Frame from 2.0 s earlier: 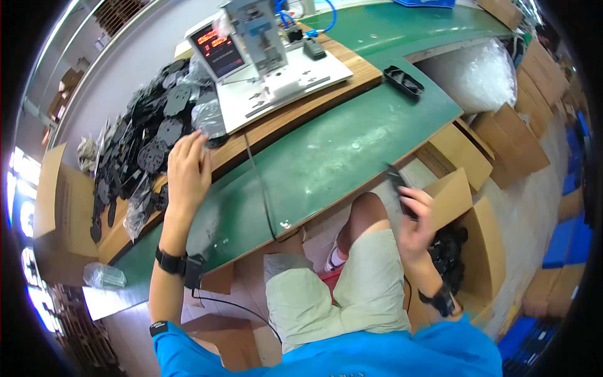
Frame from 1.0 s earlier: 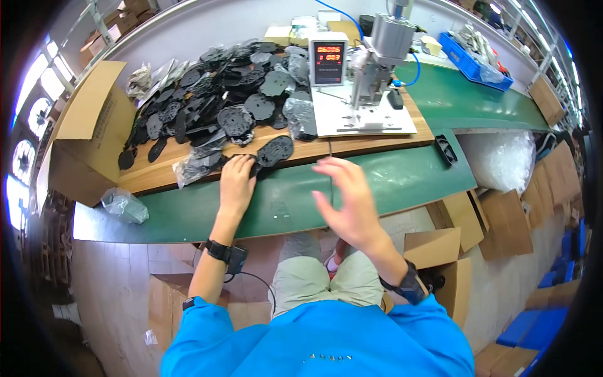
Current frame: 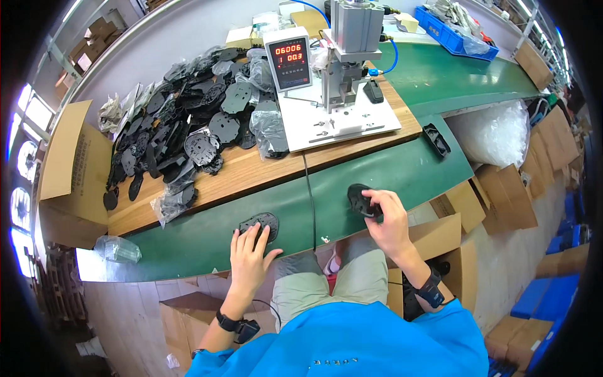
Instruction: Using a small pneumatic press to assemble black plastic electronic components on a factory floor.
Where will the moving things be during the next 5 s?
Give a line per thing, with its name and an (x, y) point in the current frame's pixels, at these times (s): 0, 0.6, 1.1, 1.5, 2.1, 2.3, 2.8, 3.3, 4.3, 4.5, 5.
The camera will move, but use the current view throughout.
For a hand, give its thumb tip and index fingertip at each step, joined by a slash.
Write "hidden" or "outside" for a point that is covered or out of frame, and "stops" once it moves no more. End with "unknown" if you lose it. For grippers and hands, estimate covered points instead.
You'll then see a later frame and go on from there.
black oval plastic plate: (364, 201) (361, 131) (350, 119) (349, 119) (349, 122) (348, 122) (348, 122) (347, 123) (431, 268) (421, 281) hidden
black oval plastic plate: (259, 227) (270, 243) (277, 234) (275, 214) (270, 209) (272, 210) (275, 211) (274, 210) (345, 120) stops
left hand: (277, 251)/(267, 229) (266, 271)/(270, 248) (286, 261)/(280, 239) (286, 241)/(279, 220) (264, 237)/(270, 218) (266, 236)/(275, 219) (267, 236)/(276, 219) (267, 236)/(275, 219) (347, 144)/(353, 125) (344, 144)/(355, 124) (348, 140)/(360, 107)
right hand: (369, 216)/(372, 204) (373, 150)/(362, 134) (365, 137)/(351, 124) (361, 140)/(350, 129) (360, 141)/(349, 127) (360, 140)/(349, 128) (358, 140)/(349, 129) (358, 140)/(349, 130) (430, 269)/(433, 264) (416, 282)/(419, 279) (371, 156)/(368, 126)

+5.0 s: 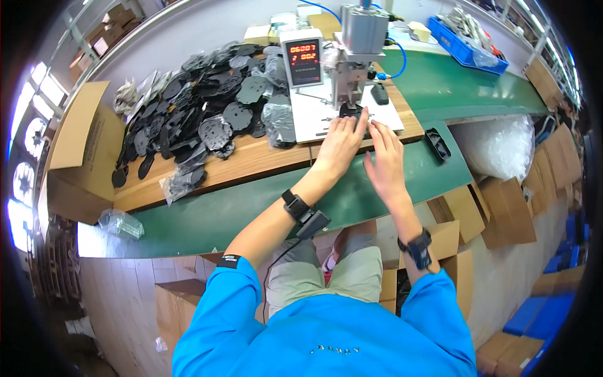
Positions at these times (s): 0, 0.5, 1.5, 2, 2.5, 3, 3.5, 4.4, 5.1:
black oval plastic plate: (351, 117) (351, 120) (352, 119) (426, 224) hidden hidden hidden hidden hidden
black oval plastic plate: (216, 132) (210, 132) (281, 137) (352, 118) (353, 118) (350, 117) (353, 119) (359, 117) (418, 279)
black oval plastic plate: hidden hidden (221, 142) (221, 142) (221, 142) (221, 142) (234, 159) (309, 136) (351, 117)
left hand: (351, 137)/(364, 106) (230, 145)/(226, 123) (275, 160)/(288, 140) (344, 139)/(364, 123) (349, 137)/(364, 119) (346, 142)/(363, 110) (251, 188)/(246, 164) (297, 163)/(312, 140) (347, 142)/(358, 122)
right hand: (372, 153)/(370, 124) (359, 140)/(352, 123) (357, 136)/(351, 123) (423, 233)/(428, 224) (412, 266)/(421, 258) (357, 138)/(353, 122) (359, 140)/(353, 125) (368, 129)/(363, 119) (414, 283)/(418, 279)

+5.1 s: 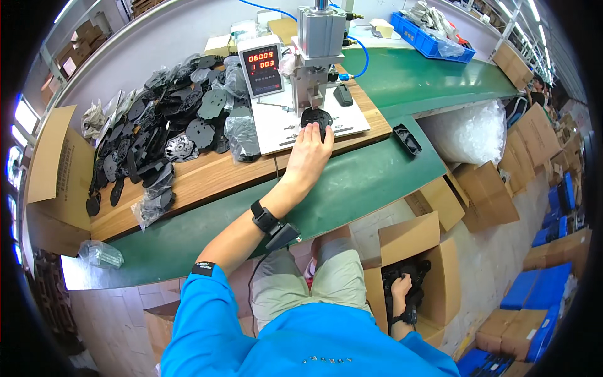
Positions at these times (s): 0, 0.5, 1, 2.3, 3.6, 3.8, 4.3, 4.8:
black oval plastic plate: (317, 123) (316, 123) (317, 125) (330, 123) hidden hidden hidden hidden
black oval plastic plate: (201, 133) (201, 133) (201, 133) (285, 143) (314, 122) (319, 122) stops
left hand: (314, 148)/(325, 127) (317, 145)/(323, 121) (303, 145)/(303, 123) (280, 172)/(291, 151) (315, 146)/(324, 122) (319, 143)/(325, 114) (218, 147)/(221, 116) (178, 141)/(175, 131)
right hand: (399, 279)/(403, 274) (366, 186)/(370, 159) (330, 145)/(322, 128) (340, 135)/(333, 119) (384, 228)/(393, 211) (354, 177)/(353, 150) (331, 145)/(322, 128) (329, 145)/(321, 128)

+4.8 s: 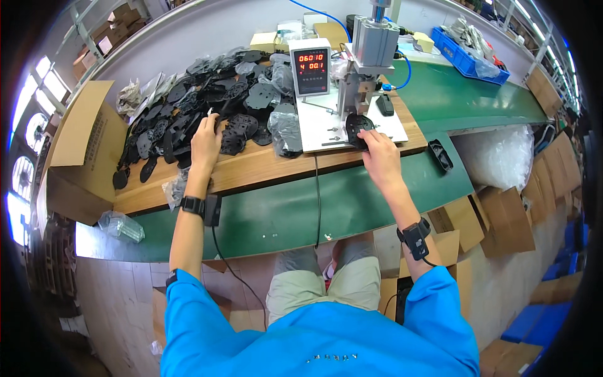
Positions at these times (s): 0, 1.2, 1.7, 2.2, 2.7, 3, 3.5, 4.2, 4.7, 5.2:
black oval plastic plate: (360, 130) (428, 248) (411, 295) hidden hidden hidden hidden hidden hidden hidden
black oval plastic plate: (213, 123) (358, 127) (358, 128) (359, 129) (363, 130) (358, 131) (359, 129) (417, 166) (425, 293) hidden
black oval plastic plate: (232, 141) (232, 141) (232, 141) (232, 141) (232, 141) (237, 151) (253, 179) (364, 132) (363, 127) (360, 128)
left hand: (219, 129)/(217, 118) (354, 146)/(368, 133) (354, 149)/(366, 132) (353, 149)/(374, 123) (278, 143)/(265, 113) (257, 172)/(249, 157) (245, 205)/(251, 185) (348, 155)/(365, 138) (357, 150)/(368, 131) (353, 150)/(372, 125)
right hand: (367, 151)/(362, 134) (428, 254)/(431, 250) (406, 293)/(411, 289) (397, 203)/(406, 180) (366, 147)/(361, 135) (364, 144)/(358, 136) (364, 143)/(358, 137) (417, 183)/(418, 167) (422, 291)/(425, 288) (401, 213)/(409, 193)

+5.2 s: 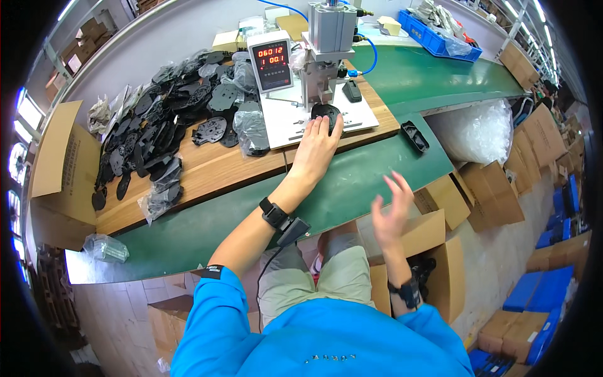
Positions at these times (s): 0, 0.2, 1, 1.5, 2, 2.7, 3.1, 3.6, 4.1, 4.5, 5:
black oval plastic plate: (326, 118) (327, 117) (329, 121) (328, 120) (392, 205) (403, 266) hidden hidden hidden hidden hidden
black oval plastic plate: (210, 130) (210, 130) (208, 162) (220, 170) (326, 118) stops
black oval plastic plate: (229, 137) (229, 137) (229, 137) (229, 137) (229, 137) (229, 137) (229, 137) (229, 137) (226, 136) (210, 174) (209, 170)
left hand: (325, 141)/(342, 114) (327, 140)/(349, 105) (222, 188)/(212, 172) (217, 192)/(222, 173) (317, 141)/(334, 123) (327, 135)/(336, 117) (330, 133)/(335, 117) (328, 134)/(334, 111) (230, 157)/(226, 139) (229, 191)/(227, 165) (216, 196)/(217, 177)
right hand: (381, 200)/(387, 179) (340, 149)/(335, 123) (337, 138)/(330, 123) (336, 135)/(328, 123) (392, 217)/(395, 202) (399, 266)/(407, 260) (397, 215)/(397, 203) (340, 142)/(336, 116) (337, 134)/(330, 123) stops

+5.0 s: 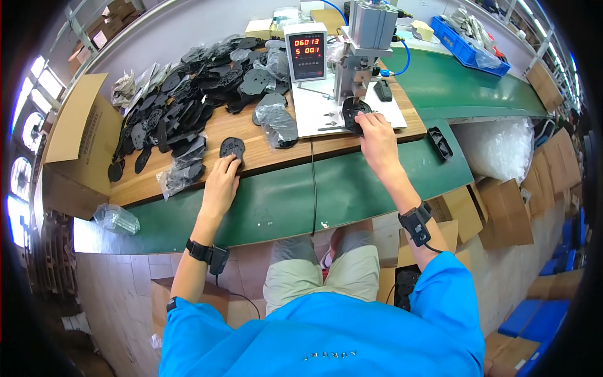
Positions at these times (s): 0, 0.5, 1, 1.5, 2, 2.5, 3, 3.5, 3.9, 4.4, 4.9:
black oval plastic plate: (356, 114) (383, 127) (422, 272) hidden hidden hidden hidden hidden hidden hidden hidden
black oval plastic plate: (232, 153) (279, 139) (356, 113) (356, 113) (355, 112) (355, 114) (356, 115) (359, 111) (400, 165) (393, 176) (390, 174)
black oval plastic plate: hidden hidden hidden hidden hidden (231, 91) (233, 140) (287, 126) (346, 115) (353, 112) (356, 114)
left hand: (236, 180)/(238, 161) (270, 167)/(283, 147) (354, 136)/(366, 119) (354, 137)/(365, 117) (350, 138)/(362, 102) (252, 95)/(238, 89) (234, 152)/(236, 134) (280, 148)/(290, 130) (338, 137)/(355, 121) (349, 135)/(366, 119) (351, 139)/(366, 120)
right hand: (365, 132)/(358, 118) (385, 143)/(387, 129) (419, 273)/(424, 268) (415, 254)/(425, 244) (363, 136)/(360, 114) (362, 136)/(357, 122) (364, 132)/(357, 123) (372, 129)/(364, 116) (403, 186)/(399, 168) (396, 197)/(392, 178) (388, 194)/(388, 175)

